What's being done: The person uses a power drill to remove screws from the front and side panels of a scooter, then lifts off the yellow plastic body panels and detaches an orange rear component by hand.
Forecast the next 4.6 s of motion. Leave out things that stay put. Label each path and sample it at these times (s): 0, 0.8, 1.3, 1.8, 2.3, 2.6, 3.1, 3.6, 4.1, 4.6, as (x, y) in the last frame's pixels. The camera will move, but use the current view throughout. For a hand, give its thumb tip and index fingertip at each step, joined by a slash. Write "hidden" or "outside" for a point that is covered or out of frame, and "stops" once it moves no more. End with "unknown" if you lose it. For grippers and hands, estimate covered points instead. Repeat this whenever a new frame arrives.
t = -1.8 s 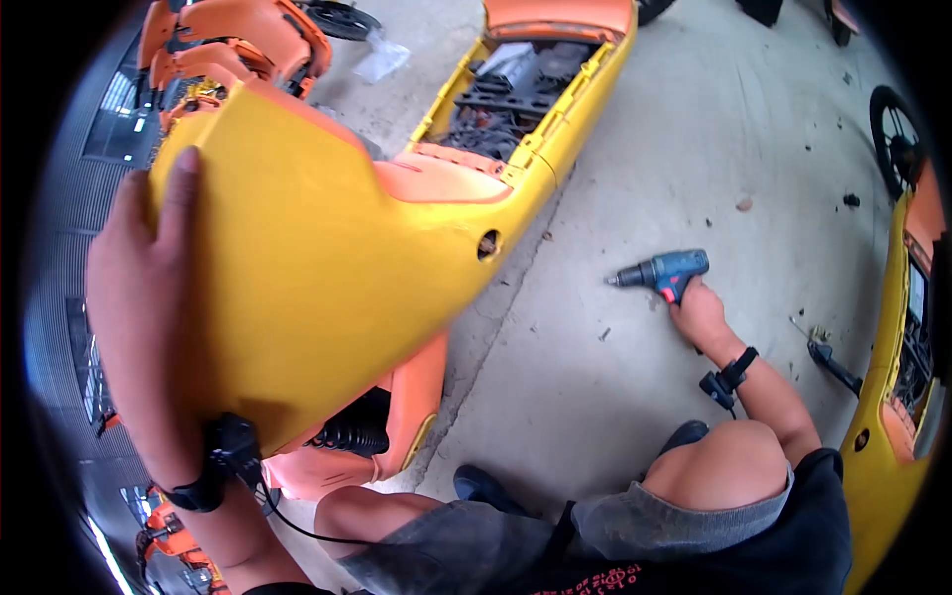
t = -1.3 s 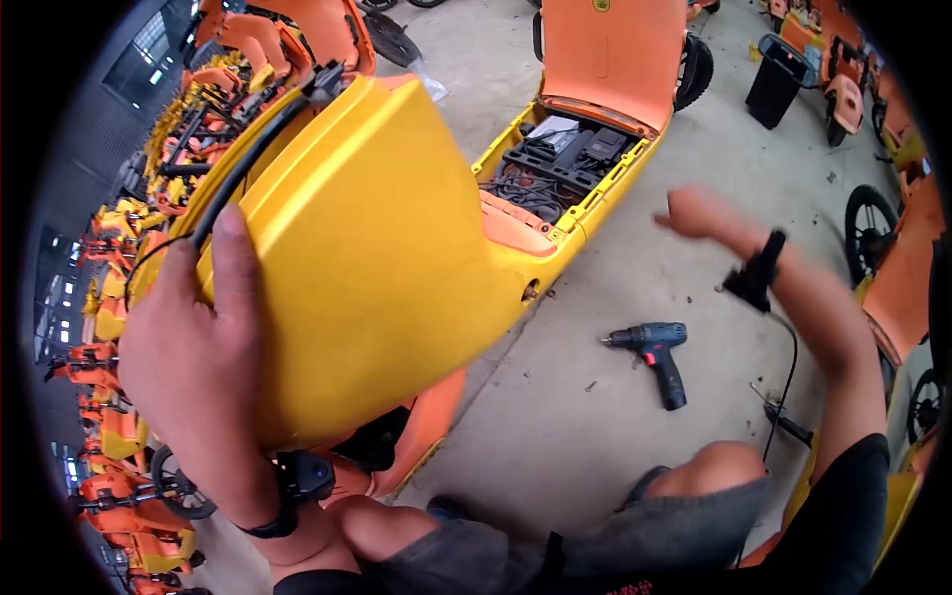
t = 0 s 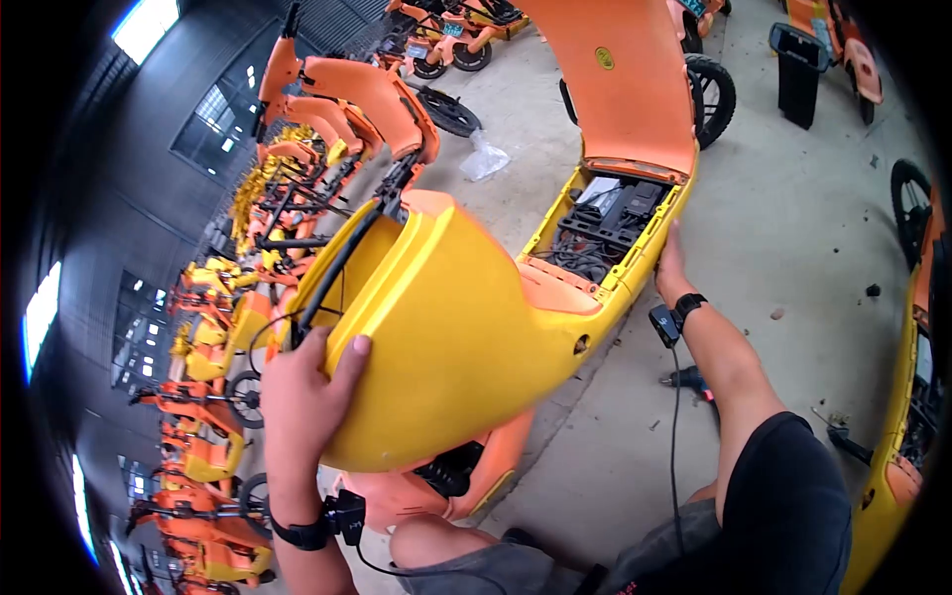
blue cordless power drill: (695, 381) (695, 381) (695, 381) (695, 381) (746, 389) (735, 382) (641, 397) (620, 400) (614, 406) (600, 417)
yellow and orange scooter: (498, 327) (488, 328) (507, 338) (458, 329) (459, 333) (465, 336) (453, 324) (448, 319) stops
left hand: (362, 333)/(333, 343) (318, 305)/(320, 342) (305, 303)/(314, 333) (296, 301)/(305, 317) (300, 300)/(309, 321) (303, 299)/(304, 325) (299, 298)/(307, 318) (303, 298)/(314, 316) (304, 300)/(317, 315) (300, 299)/(309, 315)
right hand: (676, 216)/(657, 220) (675, 213)/(657, 215) (674, 206)/(662, 207) (709, 312)/(725, 310) (733, 410)/(750, 404) (725, 396)/(739, 396) (639, 411)/(648, 415) (622, 413)/(630, 418) (618, 417)/(628, 419) (608, 427)/(610, 435)

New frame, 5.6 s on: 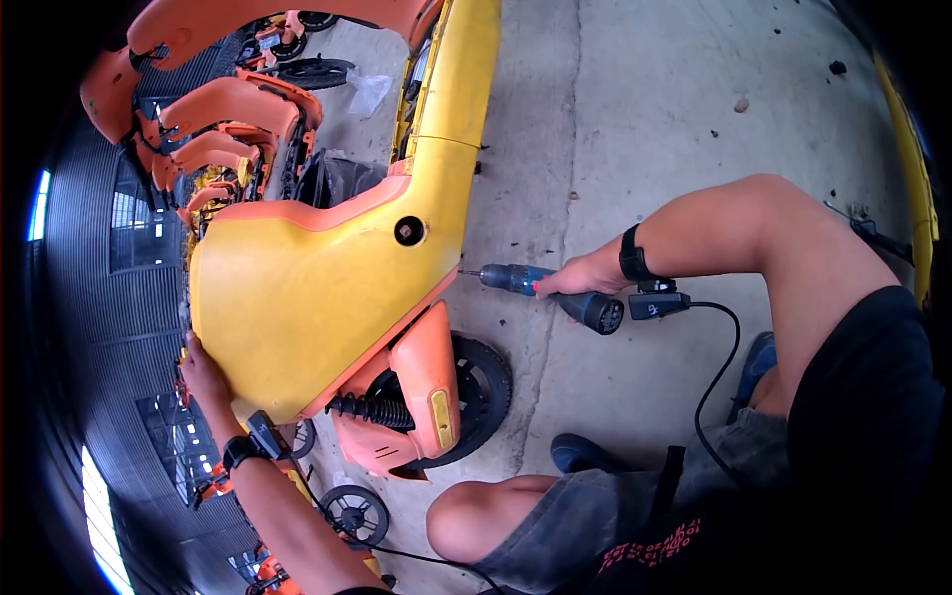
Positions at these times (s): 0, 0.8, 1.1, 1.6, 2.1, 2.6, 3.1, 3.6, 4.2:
blue cordless power drill: (535, 283) (535, 280) (559, 282) (537, 250) (377, 84) (391, 94) (303, 144) (394, 79) (466, 1)
yellow and orange scooter: (330, 268) (338, 264) (342, 259) (362, 260) (374, 255) (365, 254) (368, 273) stops
left hand: (190, 329)/(210, 339) (189, 330)/(210, 336) (189, 328)/(209, 341) (178, 322)/(198, 336) (162, 326)/(193, 353) (165, 328)/(194, 346) (145, 199)/(150, 197) (110, 105)/(138, 103) (147, 186)/(146, 213)
right hand: (539, 297)/(556, 298) (535, 292)/(557, 295) (559, 291)/(579, 293) (541, 258)/(569, 268) (387, 67)/(420, 103) (410, 94)/(437, 124) (333, 138)/(376, 164) (418, 87)/(462, 127) (475, 8)/(484, 44)

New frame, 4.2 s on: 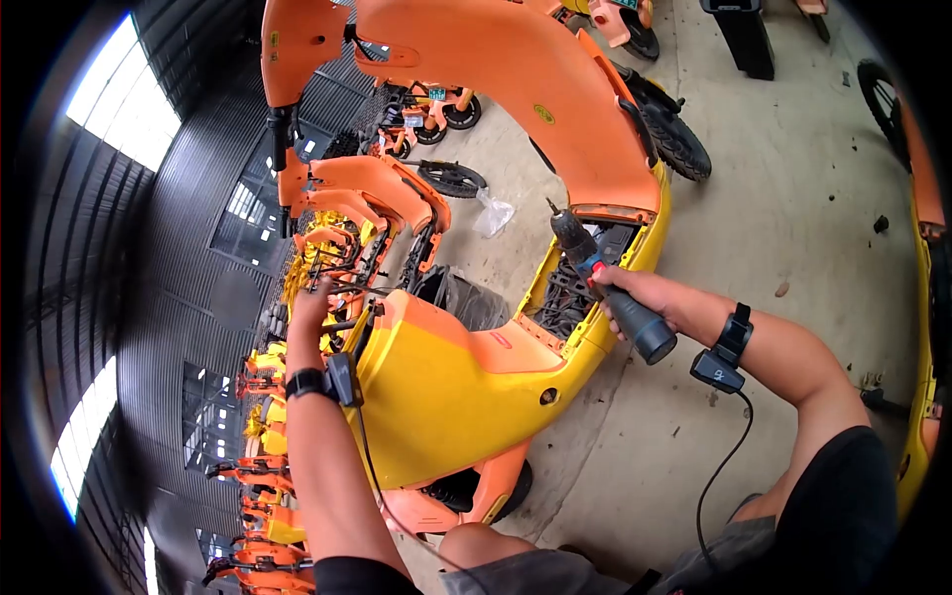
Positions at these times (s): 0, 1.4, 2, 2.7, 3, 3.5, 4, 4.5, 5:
blue cordless power drill: (592, 268) (738, 312) stops
orange rear taillight panel: hidden (313, 430) (313, 430) (310, 422) (317, 444) (322, 446) (326, 450) (319, 448) (341, 443)
left hand: (322, 270)/(310, 283) (352, 387)/(343, 391) (314, 471)/(312, 462) (328, 436)/(332, 437) (323, 434)/(329, 437) (326, 436)/(328, 436) (323, 441)/(330, 439) (320, 443)/(333, 439) (325, 430)/(343, 434)
right hand: (597, 271)/(596, 290) (676, 316)/(684, 313) (358, 405)/(363, 391) (341, 405)/(349, 395) (342, 402)/(348, 394) (341, 401)/(346, 393) (341, 399)/(344, 392) (346, 396)/(349, 391) (345, 390)/(353, 385)

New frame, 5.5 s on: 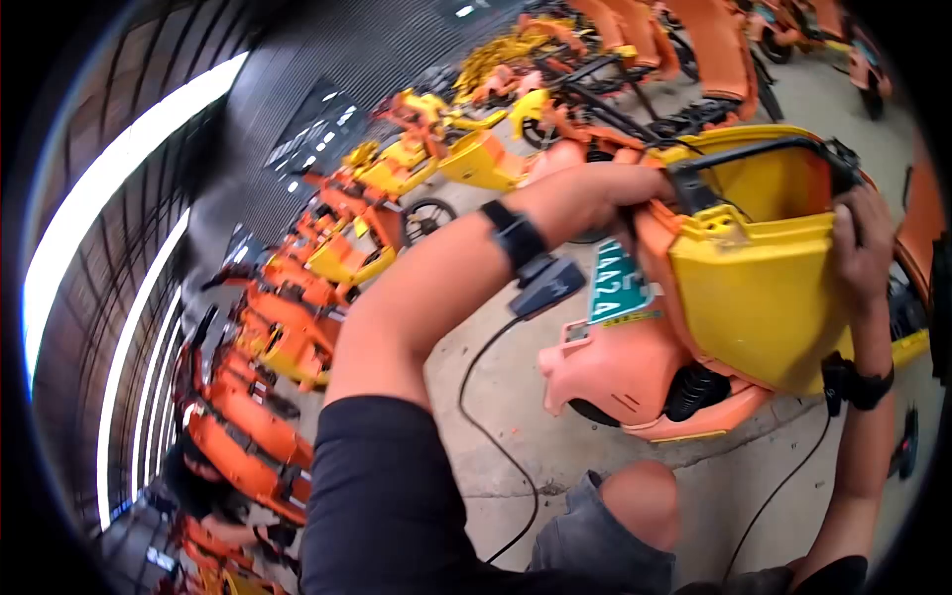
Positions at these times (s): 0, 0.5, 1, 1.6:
orange rear taillight panel: (656, 245) (651, 219) (648, 225) (585, 299)
left hand: (668, 201)/(670, 214) (668, 194)/(669, 210) (653, 205)/(656, 205) (533, 296)/(549, 282)
right hand: (842, 204)/(846, 209) (842, 205)/(847, 213) (841, 206)/(846, 210) (838, 188)/(840, 188)

